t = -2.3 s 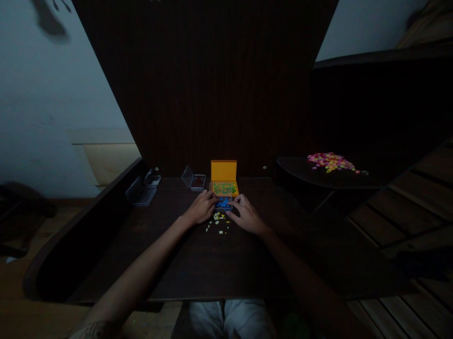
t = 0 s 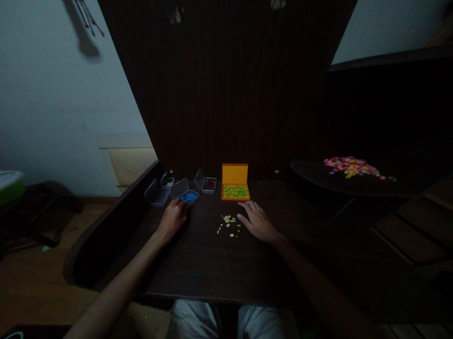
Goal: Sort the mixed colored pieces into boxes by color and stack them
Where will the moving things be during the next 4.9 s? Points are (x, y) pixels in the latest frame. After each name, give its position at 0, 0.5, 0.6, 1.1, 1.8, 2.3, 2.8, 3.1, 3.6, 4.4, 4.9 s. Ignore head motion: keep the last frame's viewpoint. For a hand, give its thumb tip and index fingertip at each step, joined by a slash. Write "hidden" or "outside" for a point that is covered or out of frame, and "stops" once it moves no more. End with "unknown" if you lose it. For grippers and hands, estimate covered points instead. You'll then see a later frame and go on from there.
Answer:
clear box of blue pieces: (186, 195) (188, 184) stops
long clear hinged box: (158, 195) (158, 195) (158, 195) (158, 195) (158, 196) (177, 186) (230, 192) (216, 188) (220, 192) stops
left hand: (186, 207)/(186, 212) (193, 195)/(193, 198) (194, 194)/(194, 197) (196, 193)/(194, 189) (166, 208)/(166, 207) (179, 205)/(179, 202) (221, 202)/(220, 201) (214, 199)/(210, 201) (219, 204)/(216, 203) (215, 204)/(214, 203) (215, 204)/(214, 203)
right hand: (239, 215)/(237, 205) (239, 215)/(236, 208) (240, 215)/(236, 208) (239, 216)/(236, 212) (241, 215)/(237, 213) (243, 217)/(238, 214) (240, 230)/(239, 226) (235, 230)/(234, 224) (234, 228)/(230, 223) (236, 230)/(234, 218) (237, 233)/(230, 214)

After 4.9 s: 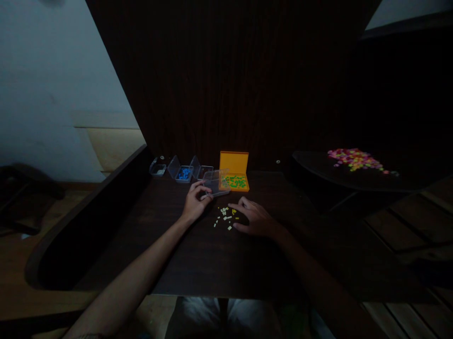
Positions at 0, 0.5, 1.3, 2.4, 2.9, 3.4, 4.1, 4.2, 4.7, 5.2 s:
left hand: (211, 195)/(210, 194) (212, 196)/(210, 194) (211, 196)/(210, 194) (211, 199)/(210, 189) (211, 198)/(210, 190) (213, 200)/(212, 191) (211, 200)/(210, 184) (211, 201)/(210, 184) (210, 202)/(211, 186) (214, 207)/(217, 188)
right hand: (234, 226)/(227, 205) (233, 219)/(229, 210) (221, 224)/(216, 209) (237, 217)/(234, 215) (227, 229)/(220, 212) (230, 225)/(222, 218) (230, 221)/(224, 224) (230, 221)/(224, 224) (231, 218)/(225, 220) (227, 192)/(221, 193)

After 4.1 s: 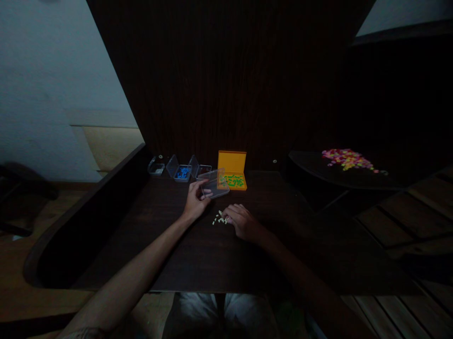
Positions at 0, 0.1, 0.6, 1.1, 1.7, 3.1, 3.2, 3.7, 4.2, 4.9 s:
long clear hinged box: (214, 185) (214, 185) (215, 187) (216, 191) (219, 191) (219, 188) (220, 189) stops
left hand: (210, 199)/(209, 183) (210, 199)/(208, 183) (208, 200)/(209, 185) (212, 205)/(216, 187) stops
right hand: (228, 219)/(222, 221) (228, 219)/(222, 222) (229, 215)/(223, 218) (225, 191)/(219, 192) (216, 217)/(211, 217) (223, 225)/(216, 222) (223, 224)/(217, 222) (224, 222)/(218, 222) (225, 222)/(222, 222) (227, 224)/(221, 221)

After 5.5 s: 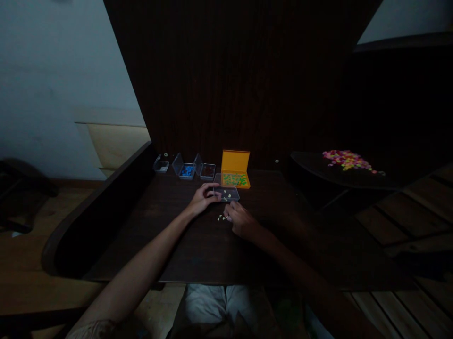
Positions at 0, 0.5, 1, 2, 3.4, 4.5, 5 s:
bunch of cream pieces: (224, 218) (224, 217) (224, 217) (229, 206) (229, 196) stops
right hand: (232, 220)/(225, 219) (231, 219)/(226, 219) (231, 219)/(226, 219) (232, 210)/(229, 212) (237, 221)/(230, 216) (228, 218)/(220, 214) (224, 217)/(222, 220)

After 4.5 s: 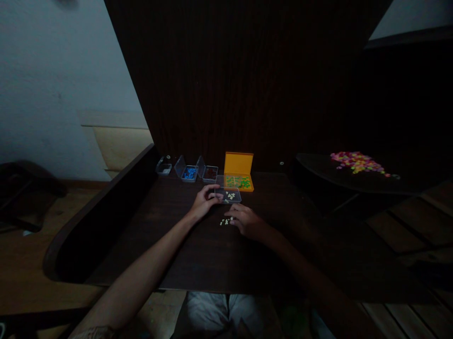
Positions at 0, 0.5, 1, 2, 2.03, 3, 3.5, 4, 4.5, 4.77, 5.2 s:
right hand: (231, 222)/(222, 218) (226, 221)/(224, 224) (229, 221)/(228, 224) (228, 218)/(225, 224) (228, 218)/(225, 224) (233, 207)/(230, 213) (234, 198)/(230, 197) (236, 198)/(231, 199) (233, 219)/(227, 218) (228, 224)/(222, 220) (218, 229)/(212, 225)

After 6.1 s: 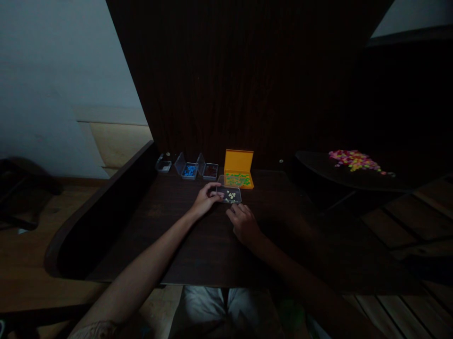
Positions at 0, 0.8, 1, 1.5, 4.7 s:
long clear hinged box: (228, 190) (228, 195) (229, 195) (225, 191) (149, 177)
left hand: (222, 199)/(220, 186) (225, 202)/(224, 188) (223, 202)/(222, 187) (219, 201)/(214, 195) unknown
right hand: (234, 217)/(227, 218) (239, 196)/(229, 195) (243, 196)/(235, 196) (248, 199)/(243, 200) (243, 214)/(235, 204)

